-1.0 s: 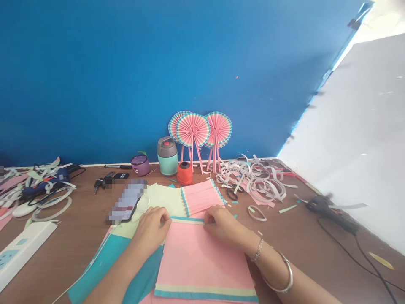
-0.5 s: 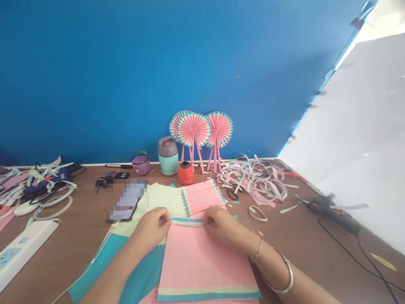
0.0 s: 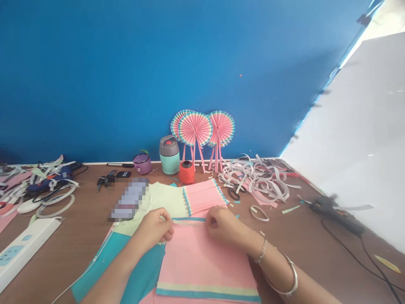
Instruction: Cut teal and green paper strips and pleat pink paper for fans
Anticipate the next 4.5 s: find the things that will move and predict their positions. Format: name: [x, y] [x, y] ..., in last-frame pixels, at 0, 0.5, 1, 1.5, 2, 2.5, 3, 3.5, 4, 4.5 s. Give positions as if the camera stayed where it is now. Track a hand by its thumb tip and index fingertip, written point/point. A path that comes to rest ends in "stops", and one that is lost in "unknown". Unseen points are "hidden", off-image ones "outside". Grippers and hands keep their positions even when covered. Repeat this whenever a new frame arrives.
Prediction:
right hand: [216, 228]/[211, 231] [216, 227]/[211, 229] [220, 226]/[217, 231] [225, 228]/[225, 233] [226, 229]/[226, 233] [226, 230]/[225, 234] [226, 230]/[223, 234] [226, 230]/[221, 231] [223, 228]/[227, 227] [227, 229]/[224, 225]

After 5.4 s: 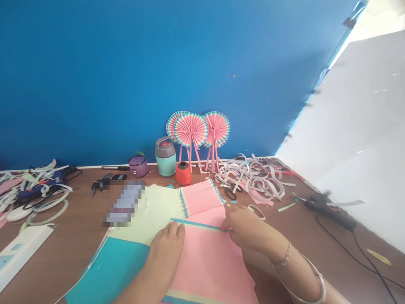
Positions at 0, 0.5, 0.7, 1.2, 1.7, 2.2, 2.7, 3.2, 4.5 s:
pink paper sheet with teal and green borders: [200, 263] [206, 257] [201, 253] [200, 253] [190, 245] [192, 255] [196, 265] stops
left hand: [169, 239]/[181, 233] [183, 229]/[189, 215] [174, 222]/[181, 214] [173, 222]/[178, 213] [168, 216]/[168, 208] [160, 229]/[170, 223] [181, 238]/[197, 232] [191, 251]/[203, 247] [190, 255]/[203, 247]
right hand: [240, 233]/[228, 234] [230, 226]/[226, 229] [226, 223]/[220, 226] [215, 218]/[218, 221] [246, 191]/[235, 182] [235, 185]/[230, 186] [214, 223]/[209, 228] [214, 222]/[206, 221] [212, 222]/[202, 215]

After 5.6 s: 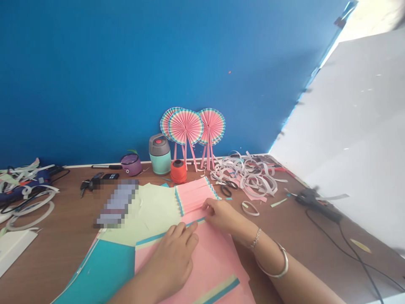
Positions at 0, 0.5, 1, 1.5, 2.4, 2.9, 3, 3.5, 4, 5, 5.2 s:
pink paper sheet with teal and green borders: [193, 263] [193, 263] [194, 263] [194, 262] [189, 258] [186, 255] [186, 255] [186, 255] [184, 249] [181, 242] [181, 242]
black-handled scissors: [227, 190] [227, 190] [227, 190] [227, 190] [227, 190] [227, 190] [227, 190] [227, 190] [227, 190] [223, 185] [213, 194]
left hand: [189, 255]/[197, 243] [189, 255]/[197, 243] [190, 256]/[197, 244] [189, 257]/[196, 244] [180, 226]/[183, 231] [175, 223]/[179, 228] [175, 223]/[179, 228] [176, 224]/[180, 228] [173, 219]/[175, 222] [171, 212]/[170, 216] [170, 211]/[169, 216]
right hand: [213, 218]/[204, 211] [212, 218]/[207, 213] [212, 215]/[212, 217] [207, 221]/[209, 223] [201, 218]/[200, 223] [210, 210]/[206, 213] [210, 210]/[206, 214] [210, 210]/[208, 216] [237, 181]/[238, 174] [221, 192]/[219, 184] [216, 201]/[209, 192]

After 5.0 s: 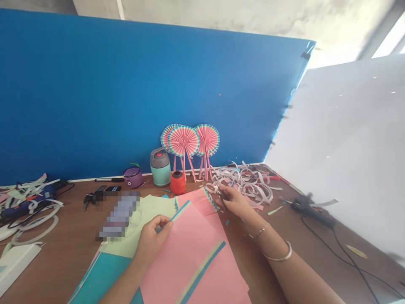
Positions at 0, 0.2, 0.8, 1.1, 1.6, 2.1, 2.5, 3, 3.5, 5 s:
pink paper sheet with teal and green borders: [181, 253] [181, 252] [182, 252] [181, 252] [182, 252] [182, 251] [179, 246] [177, 231] [172, 212] [179, 212]
black-handled scissors: [220, 194] [211, 203] [201, 209] [201, 208] [201, 209] [202, 208] [215, 198] [228, 193] [225, 190] [218, 194]
left hand: [171, 222]/[170, 226] [170, 221]/[169, 226] [171, 221]/[170, 227] [172, 222]/[170, 227] [171, 222]/[170, 228] [171, 222]/[170, 227] [167, 218]/[166, 223] [161, 212]/[159, 214] [154, 207]/[151, 208] [159, 210]/[161, 207]
right hand: [218, 201]/[216, 194] [214, 210]/[206, 202] [205, 219]/[197, 214] [205, 220]/[198, 216] [206, 220]/[199, 215] [206, 217]/[200, 213] [211, 201]/[208, 194] [226, 194]/[229, 192] [221, 189]/[221, 185] [212, 198]/[212, 195]

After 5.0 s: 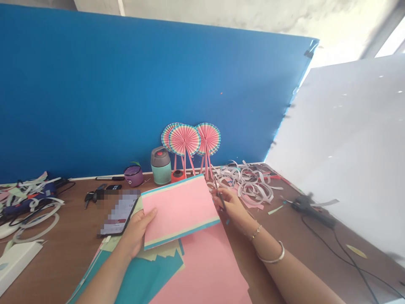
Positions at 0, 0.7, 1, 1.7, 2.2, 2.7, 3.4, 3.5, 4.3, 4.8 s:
pink paper sheet with teal and green borders: [180, 211] [182, 213] [184, 213] [185, 214] [186, 214] [185, 214] [179, 208] [170, 201] [163, 197] [163, 197]
black-handled scissors: [219, 193] [215, 194] [215, 193] [218, 193] [218, 194] [218, 193] [221, 195] [222, 196] [213, 203] [212, 203]
left hand: [160, 209]/[162, 206] [162, 211]/[165, 206] [163, 211]/[166, 208] [165, 211]/[168, 209] [165, 211]/[168, 208] [165, 212]/[168, 209] [160, 208]/[163, 204] [154, 205]/[155, 201] [147, 202]/[148, 198] [147, 203]/[148, 198]
right hand: [213, 197]/[213, 195] [210, 207]/[207, 198] [210, 207]/[206, 198] [210, 205]/[208, 199] [210, 205]/[208, 199] [210, 205]/[209, 200] [211, 199]/[213, 198] [212, 199]/[213, 198] [208, 212]/[208, 210] [209, 212]/[208, 210]

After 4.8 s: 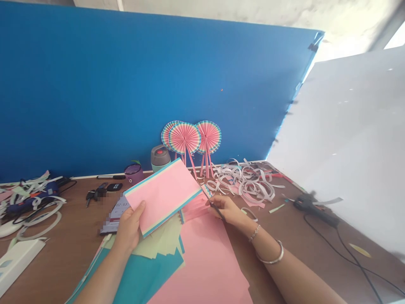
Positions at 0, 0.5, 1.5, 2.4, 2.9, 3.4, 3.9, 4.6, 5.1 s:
pink paper sheet with teal and green borders: [163, 196] [163, 196] [163, 196] [152, 189] [165, 195] [161, 193] [162, 194] [187, 204] [193, 211]
black-handled scissors: [211, 203] [211, 203] [211, 203] [231, 182] [225, 176] stops
pleated pink paper: [197, 208] [197, 208] [197, 208] [197, 208] [197, 208] [198, 202] [218, 173] stops
left hand: [147, 201]/[148, 197] [146, 201]/[148, 198] [146, 202]/[148, 198] [139, 201]/[142, 200] [150, 210]/[148, 200] [149, 210]/[146, 202] [151, 211]/[150, 201] [165, 212]/[165, 203] [176, 245]/[184, 231]
right hand: [209, 211]/[208, 209] [209, 211]/[208, 208] [210, 210]/[209, 210] [234, 194]/[234, 190] [231, 196]/[229, 185] [212, 203]/[208, 205] [219, 179]/[220, 181] [202, 200]/[199, 197] [208, 200]/[203, 193]

